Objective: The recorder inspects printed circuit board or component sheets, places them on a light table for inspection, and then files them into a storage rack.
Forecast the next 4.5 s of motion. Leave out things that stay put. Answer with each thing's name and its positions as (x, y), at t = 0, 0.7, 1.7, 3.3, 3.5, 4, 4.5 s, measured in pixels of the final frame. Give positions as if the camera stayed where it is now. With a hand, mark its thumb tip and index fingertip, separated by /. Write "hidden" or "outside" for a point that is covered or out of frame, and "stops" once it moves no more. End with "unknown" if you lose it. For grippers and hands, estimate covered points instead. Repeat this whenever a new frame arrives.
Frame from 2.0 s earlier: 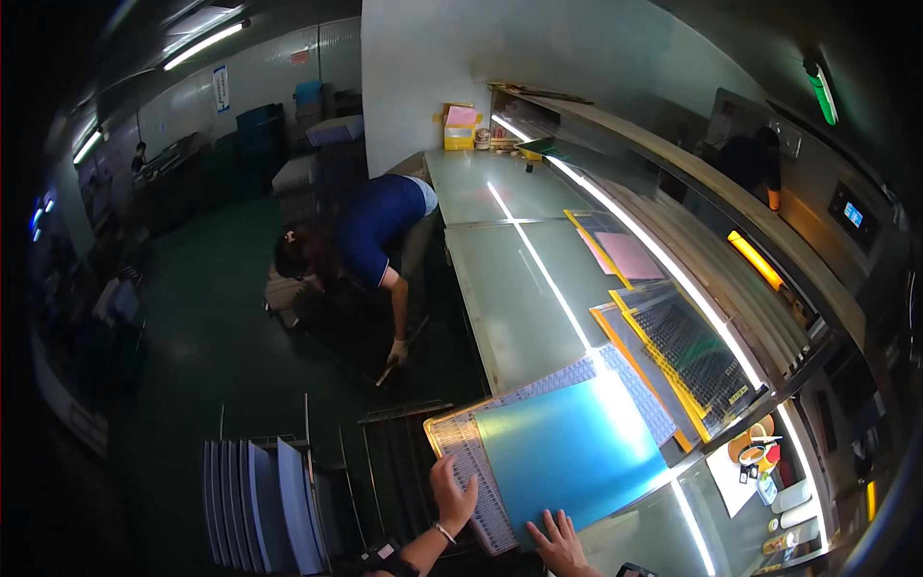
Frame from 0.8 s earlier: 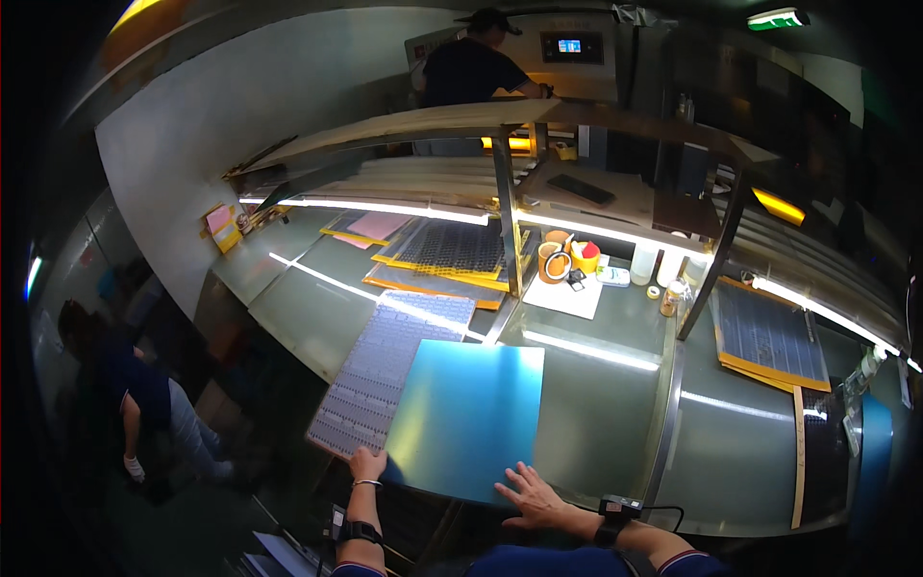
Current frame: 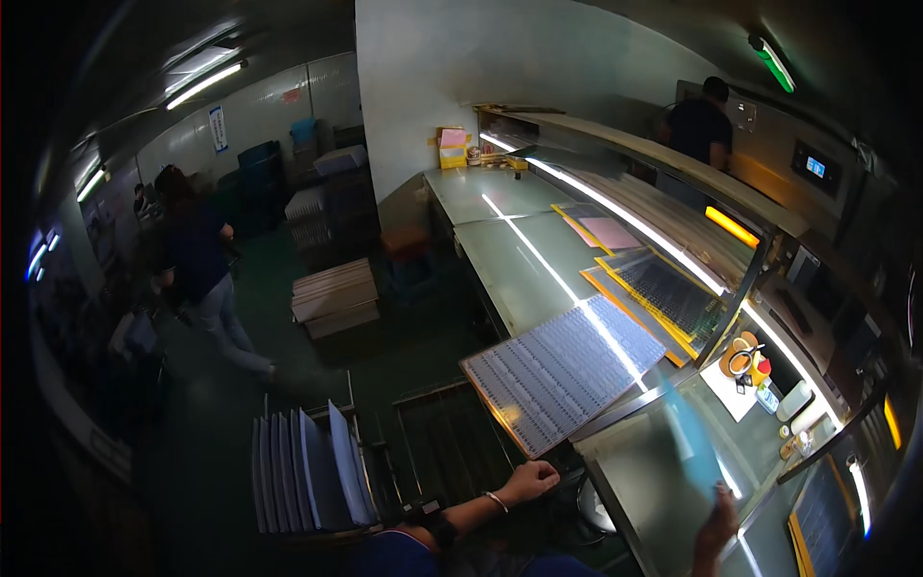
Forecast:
pale blue board with teal back: (692, 450) (655, 481) (661, 477) (660, 473) (663, 474) (679, 502) (686, 519)
clear film with black printed pattern: hidden (655, 481) (661, 477) (660, 473) (663, 474) (679, 502) (776, 436)
left hand: (560, 477)/(555, 476) (601, 521)/(605, 528) (626, 536)/(624, 536) (648, 554)/(649, 557) (651, 544)/(650, 547) (661, 554)/(662, 556) (664, 543)/(666, 544)
right hand: (719, 504)/(718, 495) (613, 547)/(632, 528) (621, 545)/(625, 547) (587, 528)/(590, 535) (579, 535)/(583, 538) (611, 543)/(606, 545) (797, 455)/(799, 453)

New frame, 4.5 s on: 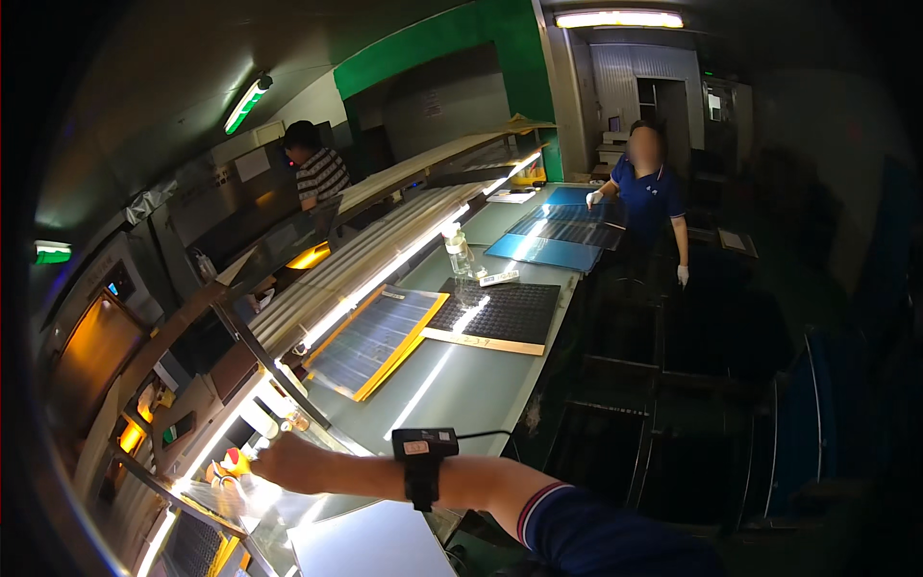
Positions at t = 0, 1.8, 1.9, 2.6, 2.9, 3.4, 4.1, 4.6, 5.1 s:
clear film with black printed pattern: (257, 505) (339, 547) (338, 546) (337, 537) (337, 533) (340, 536) (359, 559) (362, 538) (367, 525)
right hand: (270, 472)/(268, 468) (409, 530)/(406, 529) (409, 529)/(406, 527) unknown

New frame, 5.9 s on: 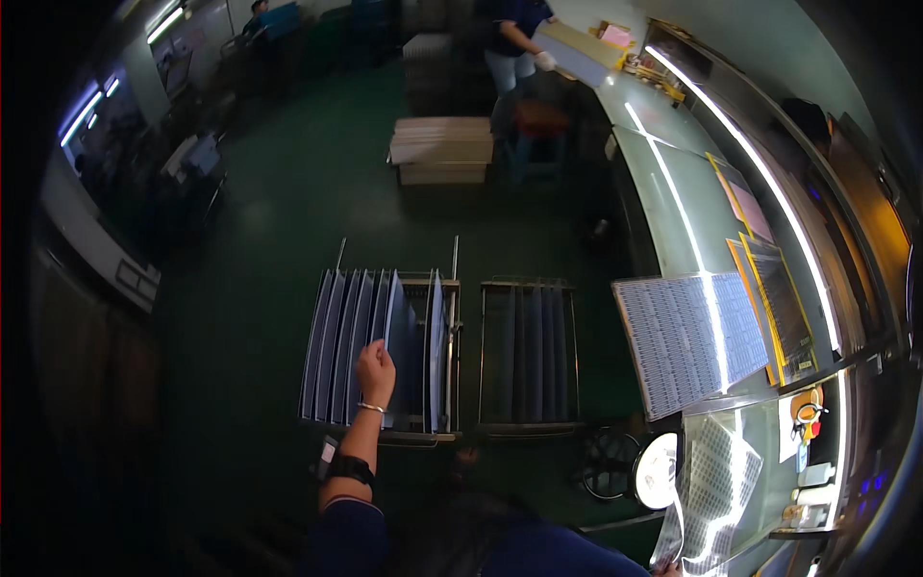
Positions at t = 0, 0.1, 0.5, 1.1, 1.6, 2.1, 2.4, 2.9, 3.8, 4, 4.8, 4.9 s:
clear film with black printed pattern: (717, 488) (716, 486) (709, 506) (700, 521) (692, 532) (696, 536) (696, 543) (708, 569) outside outside (767, 528) (789, 526)
pale blue board with teal back: (395, 343) (394, 343) (401, 335) (400, 340) (400, 337) (386, 346) (378, 318) (705, 344) (697, 520) stops
left hand: (388, 350)/(387, 345) (388, 351)/(383, 341) (412, 361)/(399, 336) (407, 351)/(394, 326) (400, 329)/(395, 325) (380, 326)/(378, 317) (347, 275)/(353, 261) (609, 389)/(618, 364) (677, 520)/(662, 525) (697, 507)/(687, 510) (776, 486)/(775, 492) (800, 489)/(798, 494)
right hand: (657, 564)/(680, 547) (658, 565)/(680, 546) outside/(669, 567) outside outside outside outside outside outside outside (754, 571)/(793, 561) (778, 560)/(807, 541)

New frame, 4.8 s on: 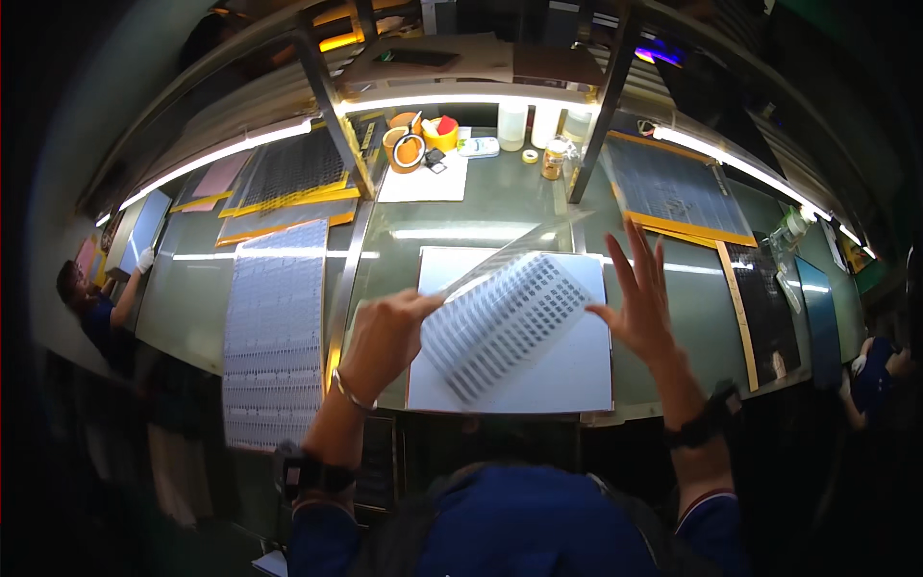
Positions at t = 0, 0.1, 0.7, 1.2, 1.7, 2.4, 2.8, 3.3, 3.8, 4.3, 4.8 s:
clear film with black printed pattern: (505, 310) (503, 291) (509, 321) (504, 330) (503, 329) (503, 329) (505, 326) (511, 327) stops
left hand: (423, 309)/(438, 303) (426, 280)/(443, 273) (411, 366)/(383, 323) (417, 395)/(421, 350) (415, 407)/(419, 349) (413, 406)/(420, 349) (412, 408)/(429, 365) (412, 402)/(429, 364) (406, 413)/(421, 371) (406, 412)/(419, 372) (445, 273)/(435, 252)
right hand: (598, 301)/(613, 233) (597, 260)/(579, 210) (625, 331)/(622, 325) (616, 344)/(617, 336) (616, 346)/(616, 337) (616, 348)/(616, 339) (615, 348)/(617, 339) (619, 347)/(623, 329) (602, 275)/(600, 259) (601, 275)/(597, 261) (593, 298)/(605, 271)

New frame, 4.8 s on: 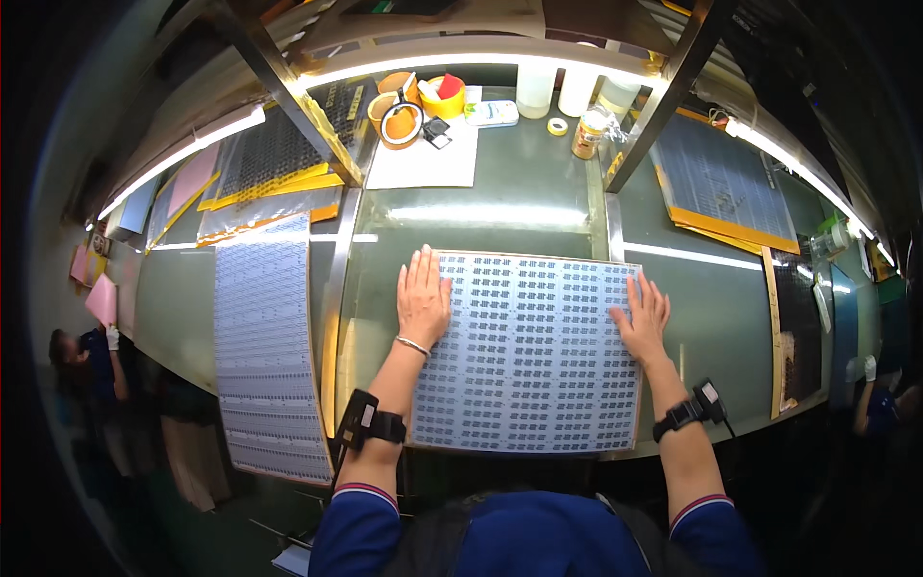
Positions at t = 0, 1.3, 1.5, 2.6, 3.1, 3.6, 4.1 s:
pale blue board with teal back: (525, 353) (527, 349) (528, 341) (220, 43) (191, 16) hidden hidden
large patterned circuit panel with copper edges: (267, 349) (267, 349) (267, 349) (267, 349) (267, 349) (267, 349) (261, 383)
left hand: (446, 281)/(434, 254) (417, 292)/(398, 270) (437, 421)/(409, 392) (309, 485)/(306, 476) (339, 511)/(338, 504) (349, 466)/(348, 455) (297, 477)/(283, 462)
right hand: (620, 309)/(637, 278) (624, 306)/(647, 279) (614, 435)/(641, 390) outside outside (337, 314)/(330, 303) (364, 378)/(365, 375)

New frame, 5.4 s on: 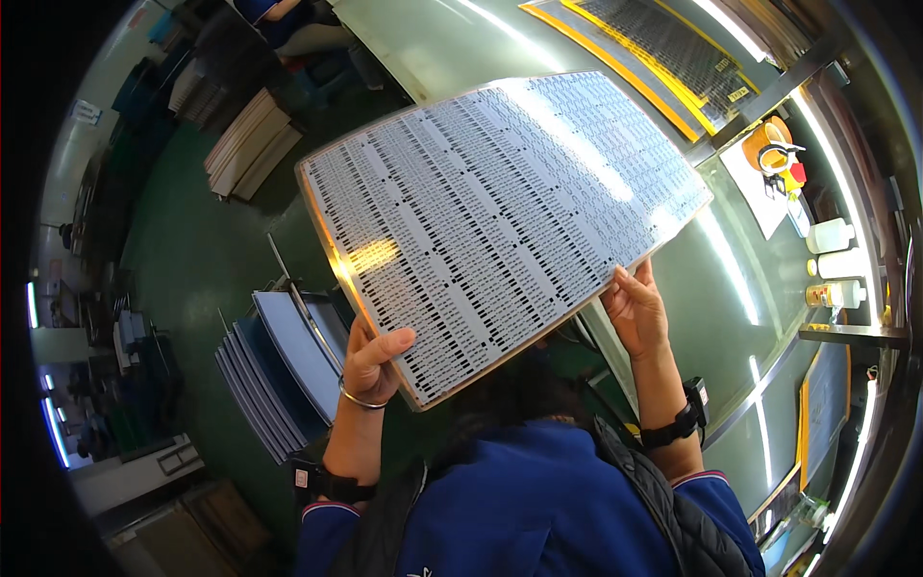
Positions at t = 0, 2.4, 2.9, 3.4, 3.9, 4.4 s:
left hand: (409, 334)/(412, 287) (246, 490)/(248, 482) (189, 441)/(192, 434) (149, 376)/(152, 372) (134, 326)/(136, 324) (132, 256)/(134, 255)
right hand: (622, 270)/(632, 231) (214, 476)/(211, 472) (199, 428)/(200, 421) (155, 347)/(156, 342) (185, 280)/(190, 277) (180, 249)/(187, 247)

